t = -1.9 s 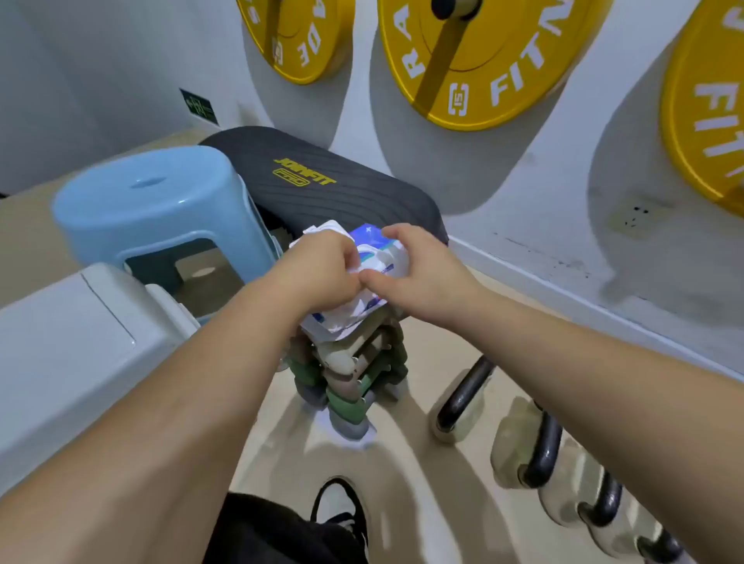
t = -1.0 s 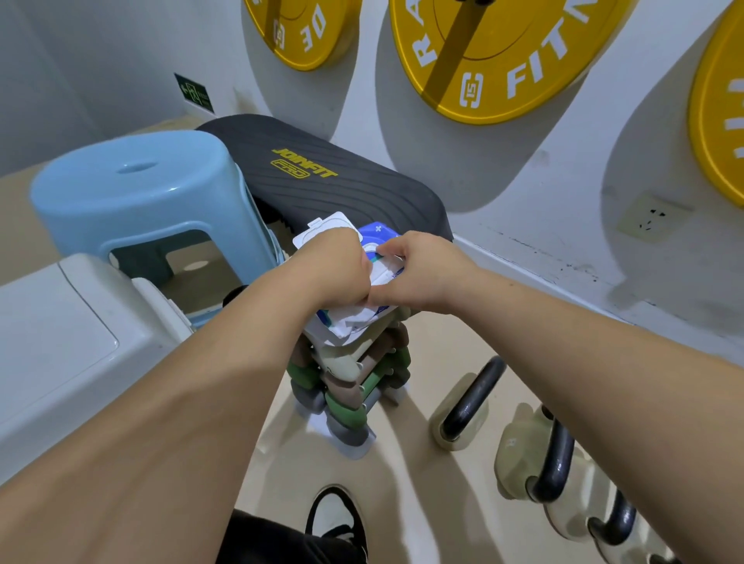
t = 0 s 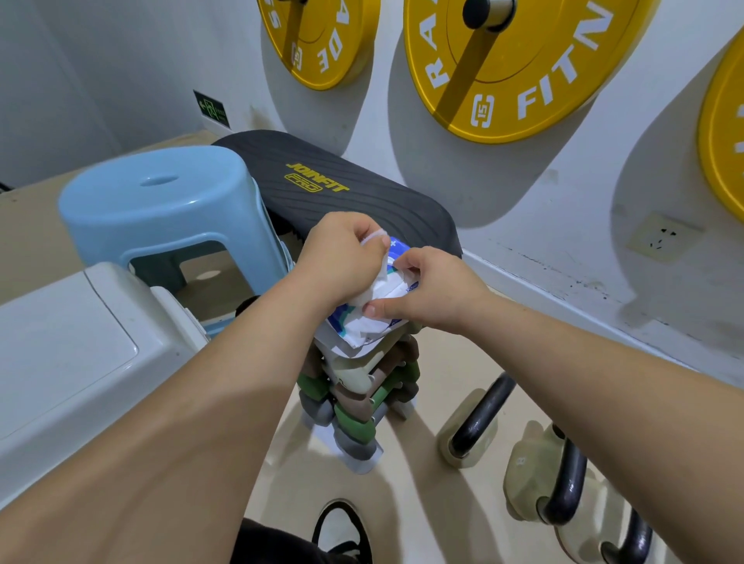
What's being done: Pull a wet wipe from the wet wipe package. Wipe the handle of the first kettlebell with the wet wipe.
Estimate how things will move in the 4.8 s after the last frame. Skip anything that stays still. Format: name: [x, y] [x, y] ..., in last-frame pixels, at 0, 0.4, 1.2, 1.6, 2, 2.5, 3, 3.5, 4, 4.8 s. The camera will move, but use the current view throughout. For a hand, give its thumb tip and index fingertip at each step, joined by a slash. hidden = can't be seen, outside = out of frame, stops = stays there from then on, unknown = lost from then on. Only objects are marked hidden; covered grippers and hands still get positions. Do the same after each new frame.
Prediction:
white wet wipe: [374, 273] [370, 247] [574, 358] [576, 381] [488, 391] [468, 363] [505, 395] [515, 396] [493, 396] [495, 394]
left hand: [378, 231]/[381, 247] [350, 120]/[362, 141] [556, 288]/[550, 310] [610, 297]/[586, 326] [473, 352]/[472, 354] [466, 368]/[464, 371] [500, 432]/[518, 383] [498, 412]/[495, 365] [488, 418]/[476, 390] [486, 408]/[473, 376]
right hand: [366, 308]/[395, 278] [364, 314]/[389, 278] [622, 316]/[572, 318] [597, 316]/[566, 332] [542, 342]/[539, 376] [523, 371]/[525, 386] [517, 375]/[524, 389] [512, 368]/[527, 390] [508, 368]/[531, 388] [492, 367]/[501, 382]

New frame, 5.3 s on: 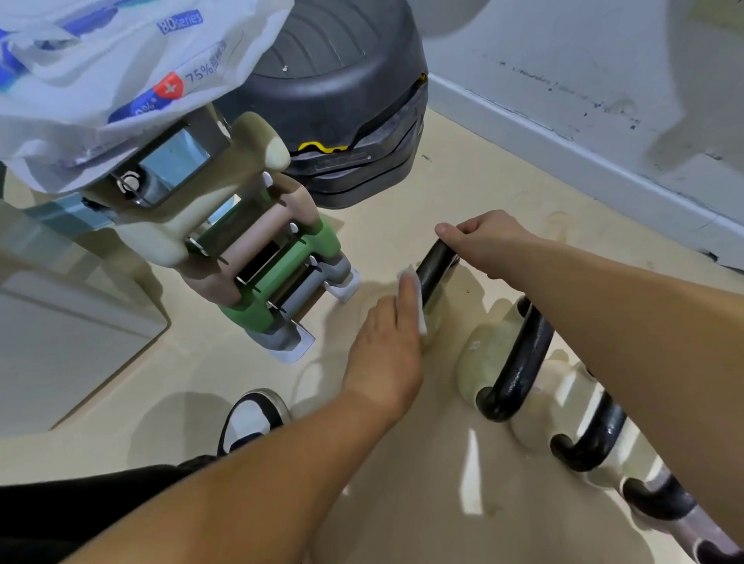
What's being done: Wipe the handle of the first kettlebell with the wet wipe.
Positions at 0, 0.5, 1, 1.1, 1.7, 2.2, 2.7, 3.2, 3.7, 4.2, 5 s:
white wet wipe: [416, 297] [417, 291] [411, 303] [400, 321] [414, 341] [413, 335] [413, 341] [386, 342] [366, 343] [382, 269] [451, 260]
left hand: [405, 334]/[403, 268] [399, 352]/[412, 289] [415, 316]/[415, 292] [403, 347]/[390, 296] [405, 347]/[399, 302] [408, 334]/[408, 291] [408, 334]/[387, 291] [385, 297]/[386, 274] [374, 368]/[367, 362] [381, 265]/[382, 274] [443, 261]/[434, 256]
right hand: [440, 223]/[448, 251] [439, 222]/[445, 244] [441, 223]/[447, 244] [429, 236]/[436, 239] [415, 273]/[432, 226] [414, 271]/[432, 225] [413, 271]/[432, 225] [414, 270]/[434, 225] [406, 273]/[432, 233] [455, 230]/[447, 247] [470, 260]/[467, 261]

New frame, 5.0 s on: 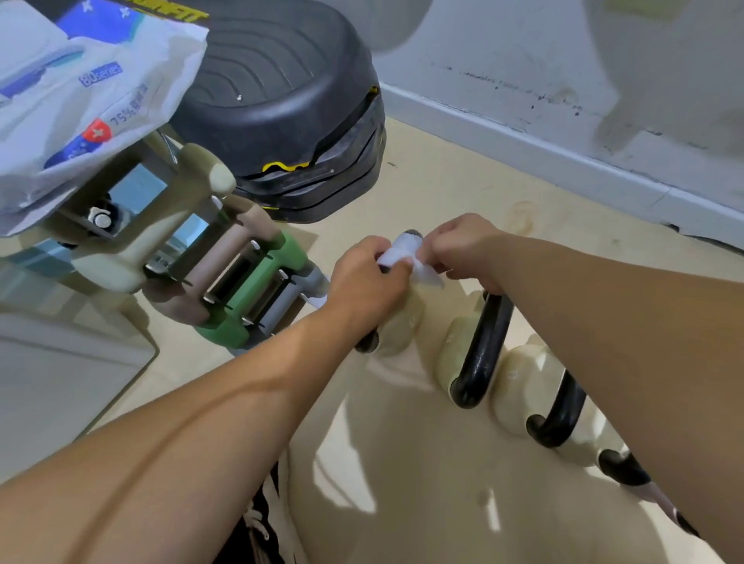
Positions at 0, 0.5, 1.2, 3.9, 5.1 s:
white wet wipe: [409, 258] [409, 271] hidden [374, 294] [364, 275]
left hand: [400, 259]/[393, 257] [383, 247]/[395, 219] [417, 249]/[423, 251] [381, 354]/[382, 326] [341, 313]/[348, 288]
right hand: [428, 256]/[427, 257] [423, 244]/[417, 238] [462, 240]/[455, 229] [375, 264]/[402, 246] [378, 249]/[383, 270]

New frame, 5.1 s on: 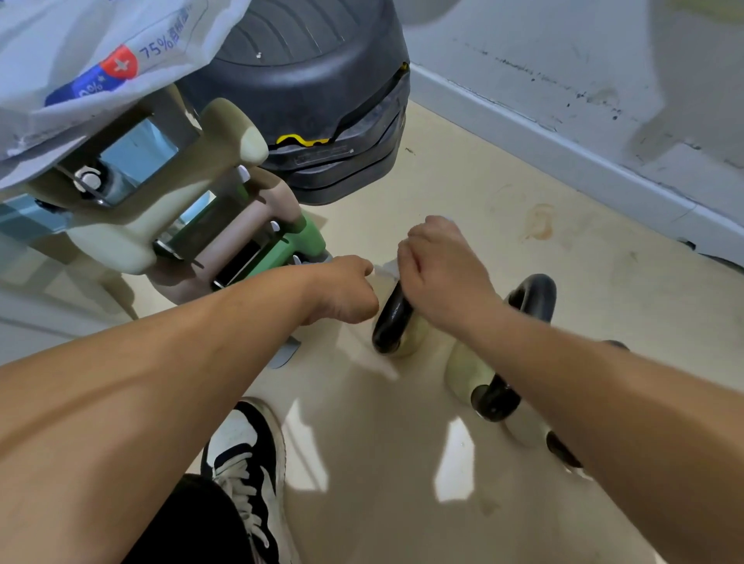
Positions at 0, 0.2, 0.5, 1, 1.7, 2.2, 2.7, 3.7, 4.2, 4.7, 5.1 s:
white wet wipe: [391, 270] [419, 247] [417, 250] [394, 307] [423, 281] [432, 261] [457, 234] [421, 276] [359, 294] [342, 291] [361, 292]
cream kettlebell with black handle: [401, 316] [401, 316] [401, 316] [401, 316] [401, 316] [401, 316] [401, 316] [401, 316] [394, 314] [404, 305] [395, 292]
left hand: [362, 309]/[366, 281] [360, 301]/[366, 276] [356, 294]/[359, 286] [353, 289]/[364, 264] [416, 244]/[417, 284] [429, 281]/[413, 287] [444, 227]/[433, 231] [405, 309]/[396, 288] [345, 326]/[341, 306] [374, 318]/[370, 317] [391, 319]/[405, 290]
right hand: [409, 243]/[412, 266] [423, 241]/[420, 247] [390, 276]/[405, 267] [401, 268]/[410, 277] [456, 237]/[434, 215] [471, 230]/[455, 229] [530, 249]/[504, 234] [468, 264]/[453, 249] [426, 291]/[424, 269] [415, 293]/[435, 281] [406, 290]/[427, 285]

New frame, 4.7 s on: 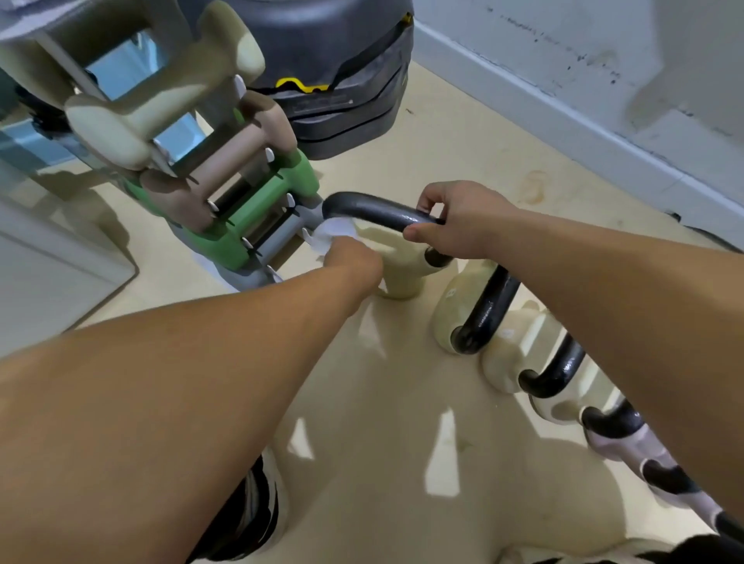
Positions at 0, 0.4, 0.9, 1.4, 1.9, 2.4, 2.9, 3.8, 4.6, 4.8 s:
white wet wipe: [334, 234] [352, 234] [440, 301] [424, 297] [417, 271] hidden hidden [453, 195] [437, 194] [431, 196]
cream kettlebell with black handle: [393, 247] [385, 232] [379, 241] [377, 237] [370, 231] [395, 252] [410, 243] [418, 250] stops
left hand: [364, 260]/[360, 263] [379, 261]/[395, 237] [412, 286]/[428, 266] [412, 259]/[422, 254] [405, 243]/[408, 230] [377, 216]/[402, 211] [409, 234]/[397, 224] [455, 220]/[442, 223] [447, 222]/[428, 182] [430, 202]/[439, 180]
right hand: [403, 230]/[423, 221] [395, 226]/[415, 224] [394, 225]/[417, 224] [394, 227]/[420, 228] [407, 220]/[407, 232] [420, 264]/[426, 248] [447, 204]/[470, 183] [501, 188]/[488, 165] [476, 185]/[467, 167] [498, 176]/[483, 163]

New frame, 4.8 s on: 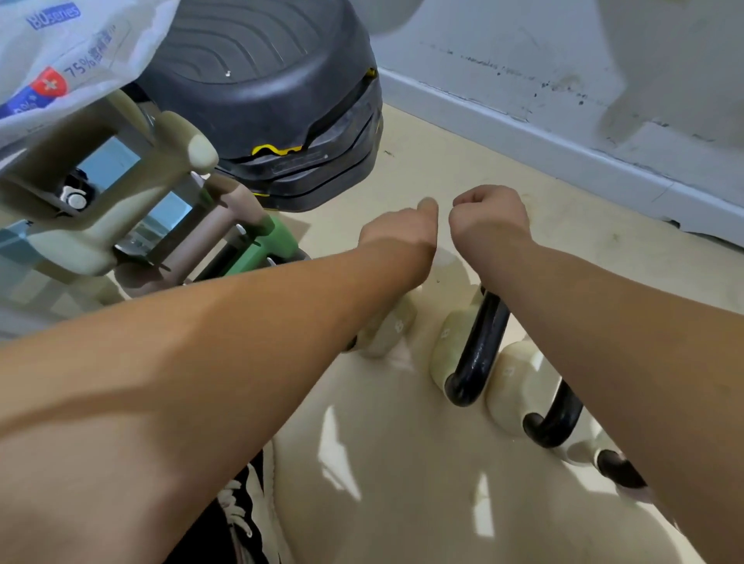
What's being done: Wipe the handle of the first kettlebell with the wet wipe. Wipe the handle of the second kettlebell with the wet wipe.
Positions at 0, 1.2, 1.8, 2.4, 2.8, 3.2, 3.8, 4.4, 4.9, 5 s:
white wet wipe: [404, 247] [370, 262] [461, 290] [503, 278] [503, 276] [502, 263] [495, 281] [461, 307] [448, 370] [445, 385]
cream kettlebell with black handle: [468, 349] [468, 349] [468, 349] [468, 349] [468, 349] [468, 349] [468, 349] [458, 367] [455, 363] [460, 360]
left hand: [406, 250]/[413, 228] [369, 289]/[361, 300] [462, 304]/[444, 319] [514, 306]/[491, 270] [506, 310]/[493, 320] [502, 295]/[483, 271] [509, 296]/[478, 298] [481, 320]/[456, 323] [454, 403]/[430, 376] [461, 421]/[416, 371]
right hand: [467, 220]/[452, 208] [382, 235]/[402, 249] [531, 256]/[530, 286] [522, 268]/[526, 284] [534, 265]/[526, 279] [503, 258]/[529, 292] [510, 268]/[506, 284] [484, 312]/[466, 259] [491, 355]/[494, 311] [490, 361]/[490, 305]

